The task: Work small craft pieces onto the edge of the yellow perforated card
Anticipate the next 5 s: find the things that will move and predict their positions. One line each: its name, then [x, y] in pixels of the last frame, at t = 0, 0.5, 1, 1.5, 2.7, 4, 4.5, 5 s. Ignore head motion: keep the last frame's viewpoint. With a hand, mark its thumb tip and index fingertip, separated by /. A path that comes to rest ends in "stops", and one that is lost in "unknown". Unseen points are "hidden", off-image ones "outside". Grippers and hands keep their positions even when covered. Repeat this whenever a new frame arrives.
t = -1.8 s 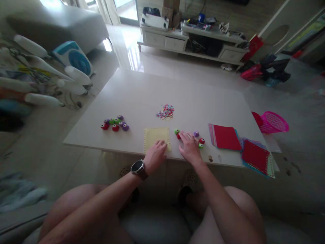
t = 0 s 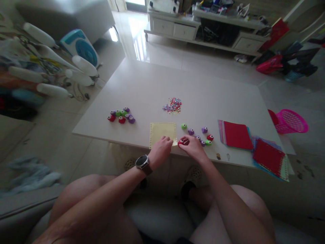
left hand: [170, 146]/[171, 149] [170, 146]/[171, 148] [170, 146]/[171, 149] [170, 147]/[172, 148] [165, 149]/[176, 145] [167, 152]/[177, 145] [164, 151]/[174, 142] [164, 149]/[173, 146]

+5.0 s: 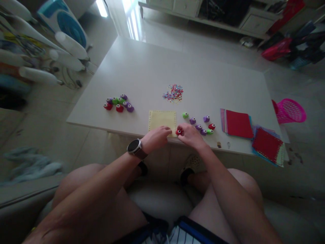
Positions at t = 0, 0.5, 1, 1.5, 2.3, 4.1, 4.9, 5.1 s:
yellow perforated card: [162, 123] [161, 124] [158, 123] [159, 129] [171, 136] [173, 139] [177, 145] [177, 147]
red craft punch: [179, 132] [184, 128] stops
left hand: [165, 138]/[174, 135] [164, 138]/[173, 131] [163, 139]/[171, 130] [168, 135]/[170, 136] [180, 122]/[180, 126] [176, 125]/[176, 130] [181, 130]/[178, 136] [180, 130]/[178, 136]
right hand: [180, 134]/[178, 133] [185, 131]/[183, 129] [175, 137]/[174, 138] [183, 126]/[181, 127] [178, 122]/[177, 123] [176, 124]/[176, 126] [177, 128]/[177, 130] [177, 129]/[177, 130]

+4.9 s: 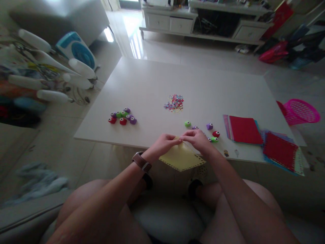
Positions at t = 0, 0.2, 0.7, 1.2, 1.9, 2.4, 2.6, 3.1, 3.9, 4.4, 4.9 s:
yellow perforated card: [181, 156] [181, 158] [170, 146] [159, 130] stops
red craft punch: [188, 136] [188, 136] [188, 136] [188, 136] [188, 136] [188, 136] [188, 136] [188, 136] [188, 136] [187, 134] [173, 135]
left hand: [184, 140]/[182, 146] [183, 141]/[181, 146] [175, 132]/[173, 139] [172, 138]/[171, 142] [168, 143]/[167, 138] [161, 140]/[162, 137] [159, 141]/[163, 136] [166, 141]/[171, 136] [168, 145]/[170, 139] [169, 145]/[171, 139] [175, 138]/[177, 136]
right hand: [180, 138]/[180, 140] [180, 139]/[180, 141] [185, 127]/[187, 129] [190, 121]/[191, 123] [179, 114]/[180, 114] [191, 101]/[192, 98] [191, 122]/[192, 121] [196, 132]/[192, 132] [198, 135]/[196, 135] [189, 136]/[188, 135] [175, 139]/[177, 135]

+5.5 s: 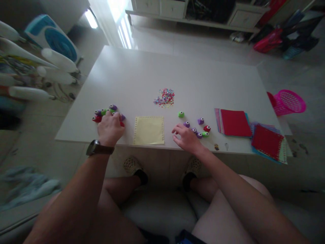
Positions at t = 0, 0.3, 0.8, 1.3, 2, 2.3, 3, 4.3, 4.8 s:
purple craft punch: [194, 131] [190, 132] [184, 134] [175, 139] [172, 139] [172, 139] [172, 140] [169, 141] [169, 141]
left hand: [122, 125]/[122, 121] [123, 122]/[123, 121] [159, 147]/[160, 141] [162, 142]/[163, 144] [163, 143]/[164, 145] [163, 143]/[164, 145] [163, 143]/[164, 145] [163, 144]/[165, 144] [170, 140]/[165, 143]
right hand: [174, 136]/[172, 135] [191, 127]/[189, 126] [187, 136]/[184, 135] [176, 141]/[175, 139] [172, 140]/[174, 140] [171, 139]/[174, 139] [171, 140]/[173, 140] [168, 141]/[169, 142] [167, 141]/[169, 141]

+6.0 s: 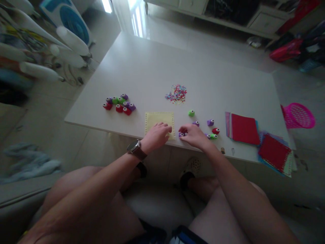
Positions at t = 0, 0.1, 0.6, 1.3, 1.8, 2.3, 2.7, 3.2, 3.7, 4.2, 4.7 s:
yellow perforated card: [159, 125] [159, 126] [160, 126] [160, 126] [157, 125] [154, 116] [152, 118] [151, 125] [151, 126] [151, 126] [164, 127]
purple craft punch: [181, 135] [183, 131] [185, 131] [188, 132] [188, 132] [190, 128] [189, 131] [188, 131] [188, 132] [189, 132] [194, 127]
left hand: [168, 136]/[171, 135] [168, 136]/[171, 135] [167, 136]/[171, 135] [167, 137]/[170, 136] [165, 138]/[168, 134] [162, 125]/[163, 127] [158, 125]/[158, 128] [162, 137]/[161, 136] [166, 138]/[163, 136] [172, 142]/[172, 137] [171, 143]/[174, 138]
right hand: [181, 137]/[179, 133] [183, 133]/[181, 131] [185, 136]/[180, 135] [189, 128]/[184, 124] [192, 127]/[190, 124] [190, 128]/[189, 127] [189, 131]/[188, 130] [174, 122]/[169, 119] [191, 114]/[187, 110] [194, 133]/[187, 132] [194, 133]/[190, 131]

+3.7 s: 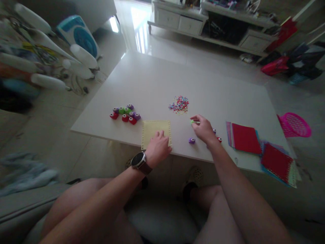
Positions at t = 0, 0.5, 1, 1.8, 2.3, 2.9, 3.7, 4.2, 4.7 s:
yellow perforated card: [156, 136] [156, 136] [168, 136] [168, 147] [168, 146] [168, 146] [166, 148] [167, 148] [169, 149]
purple craft punch: [192, 141] [192, 141] [197, 136] [201, 133] [199, 134] [177, 127] [156, 120] [143, 115] [143, 116]
left hand: [170, 147]/[167, 146] [176, 152]/[176, 146] [175, 152]/[177, 147] [173, 148]/[176, 140] [174, 147]/[178, 140] [174, 145]/[179, 134] [170, 136]/[170, 123] [157, 130]/[154, 117] [170, 144]/[172, 135]
right hand: [194, 124]/[190, 119] [197, 142]/[191, 142] [197, 142]/[194, 140] [206, 137]/[204, 133] [199, 141]/[195, 136] [188, 146]/[183, 139] [184, 153]/[177, 148] [185, 153]/[178, 147] [199, 141]/[199, 132]

